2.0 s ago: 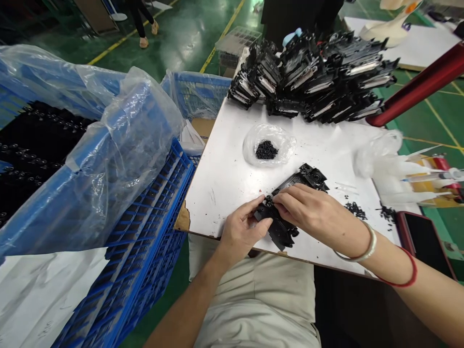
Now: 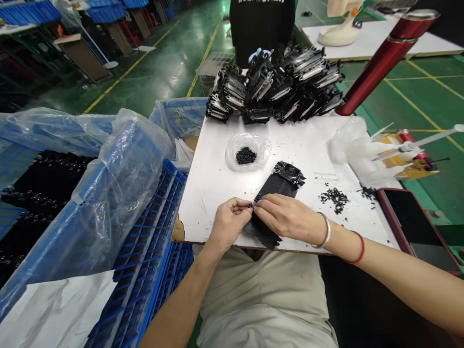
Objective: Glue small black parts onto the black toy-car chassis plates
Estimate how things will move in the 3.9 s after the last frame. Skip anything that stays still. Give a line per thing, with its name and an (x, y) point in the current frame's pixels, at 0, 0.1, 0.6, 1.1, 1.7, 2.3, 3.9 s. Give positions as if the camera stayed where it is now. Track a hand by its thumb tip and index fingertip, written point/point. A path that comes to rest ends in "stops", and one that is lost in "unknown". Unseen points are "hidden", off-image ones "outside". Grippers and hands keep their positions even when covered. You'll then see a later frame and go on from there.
black toy-car chassis plate: (276, 202) (276, 202) (274, 208) (294, 212) (258, 200) (200, 187) (205, 186)
left hand: (255, 211)/(253, 205) (256, 211)/(252, 205) (244, 226)/(241, 218) (255, 241)/(253, 231) (257, 262)/(217, 226) (203, 216)/(174, 200) (233, 82)/(224, 67)
right hand: (259, 211)/(261, 216) (261, 211)/(259, 213) (309, 231)/(303, 224) (309, 232)/(305, 236) (272, 216)/(274, 224) (254, 203)/(249, 189) (300, 214)/(292, 211)

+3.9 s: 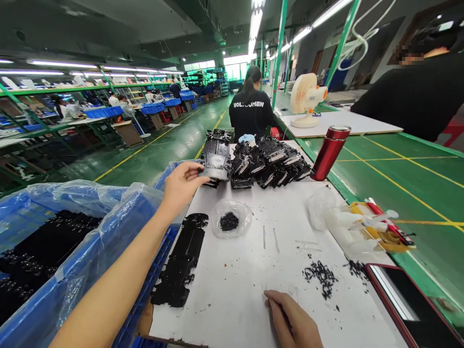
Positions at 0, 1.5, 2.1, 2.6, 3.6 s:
black toy-car chassis plate: (217, 156) (261, 289) (263, 290) (263, 293) (264, 288)
glue syringe with blue tip: (371, 218) (369, 213) outside outside outside
left hand: (208, 178)/(203, 168) (249, 347)/(245, 332) outside/(251, 325) outside/(253, 322) outside/(253, 320)
right hand: (273, 303)/(265, 296) (360, 210)/(368, 224) outside outside outside

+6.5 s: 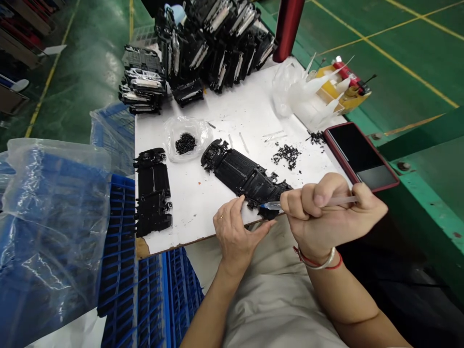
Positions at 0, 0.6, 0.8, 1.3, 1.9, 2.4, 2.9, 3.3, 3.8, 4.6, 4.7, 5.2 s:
black toy-car chassis plate: (244, 178) (243, 177) (243, 177) (242, 178) (245, 180) (236, 181) (236, 177) stops
glue syringe with blue tip: (312, 203) (305, 202) (304, 202) (297, 196) (339, 188) (390, 38) (344, 65) stops
small black plastic part: hidden hidden hidden hidden hidden hidden hidden (289, 166) (289, 171) (271, 199) (263, 213) (258, 226)
left hand: (276, 219)/(243, 198) (275, 219)/(244, 198) (275, 219)/(244, 198) (274, 220)/(245, 199) (269, 220)/(245, 199) (241, 222)/(228, 197) (237, 220)/(221, 192) (236, 220)/(220, 191) (234, 220)/(219, 192) (231, 218)/(226, 204) (236, 219)/(238, 211) (251, 229)/(256, 224)
right hand: (359, 176)/(322, 206) (353, 173)/(317, 206) (352, 172)/(316, 205) (333, 167)/(303, 208) (424, 143)/(369, 199) outside/(393, 21) (378, 67)/(377, 57) (295, 168)/(291, 168) (294, 171)/(291, 170) (278, 198)/(272, 199) (268, 211)/(263, 209) (259, 224)/(259, 216)

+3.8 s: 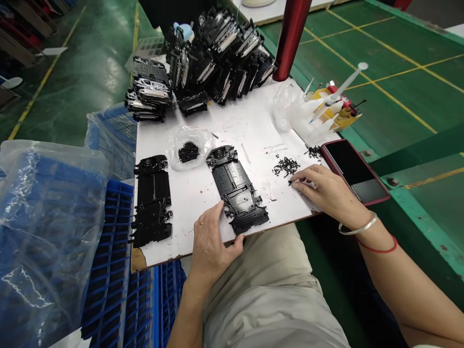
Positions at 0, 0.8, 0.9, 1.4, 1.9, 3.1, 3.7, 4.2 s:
black toy-car chassis plate: (236, 189) (238, 189) (239, 189) (238, 190) (239, 188) (240, 187) (245, 193) (239, 197)
small black plastic part: (290, 183) (276, 211) (268, 225) (263, 238) (263, 234) (268, 214) (273, 203) (271, 205)
left hand: (237, 231)/(223, 203) (236, 229)/(233, 215) (241, 231)/(245, 223) (256, 241)/(261, 236) (256, 235)/(262, 235) (252, 215)/(256, 214) (263, 199)/(266, 200) (262, 198)/(262, 202)
right hand: (295, 183)/(292, 182) (282, 210)/(276, 211) (272, 223)/(267, 221) (264, 236)/(264, 228) (266, 236)/(265, 225) (274, 217)/(273, 208) (280, 216)/(277, 211) (281, 215)/(278, 210)

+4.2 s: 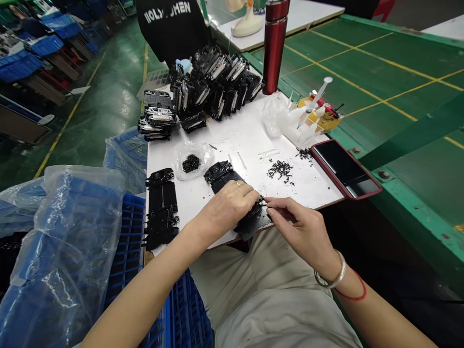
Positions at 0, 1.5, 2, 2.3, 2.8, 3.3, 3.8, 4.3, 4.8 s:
black toy-car chassis plate: (233, 197) (231, 198) (234, 198) (235, 198) (236, 200) (237, 204) (237, 212) (235, 207) (231, 213)
left hand: (253, 196)/(254, 200) (245, 200)/(254, 199) (247, 201)/(257, 199) (248, 201)/(257, 200) (244, 203)/(255, 193) (224, 239)/(223, 241) (254, 254)/(235, 232) (253, 256)/(237, 235) (231, 253)/(224, 229)
right hand: (271, 210)/(267, 205) (264, 210)/(260, 207) (265, 210)/(261, 206) (267, 211)/(263, 208) (269, 212)/(268, 210) (274, 214)/(273, 214) (273, 235)/(273, 231) (277, 241)/(274, 235) (233, 177)/(230, 177)

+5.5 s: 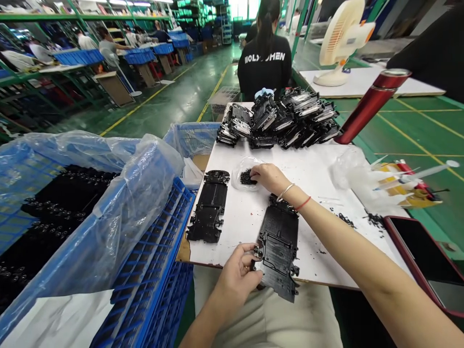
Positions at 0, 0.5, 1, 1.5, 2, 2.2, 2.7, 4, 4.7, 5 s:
black toy-car chassis plate: (278, 246) (278, 242) (276, 240) (273, 235) (276, 232) (275, 234) (275, 235) (274, 237) (277, 235) (279, 236)
small black plastic pin: hidden (249, 172) (256, 177) (267, 211) (262, 235) (260, 236) (262, 237) (261, 236) (262, 238) hidden
left hand: (265, 272)/(260, 249) (262, 267)/(260, 244) (258, 260)/(259, 239) (256, 250)/(256, 230) (255, 251)/(256, 231) (255, 252)/(256, 231) (258, 251)/(258, 229) (257, 237)/(260, 242) (261, 244)/(259, 240) (264, 246)/(259, 242)
right hand: (253, 176)/(251, 179) (252, 172)/(249, 173) (258, 179)/(257, 174) (269, 212)/(269, 214) (273, 238)/(266, 239) (269, 241)/(264, 240) (269, 243)/(266, 242) (270, 245)/(272, 247) (273, 246)/(275, 253) (280, 250)/(274, 245)

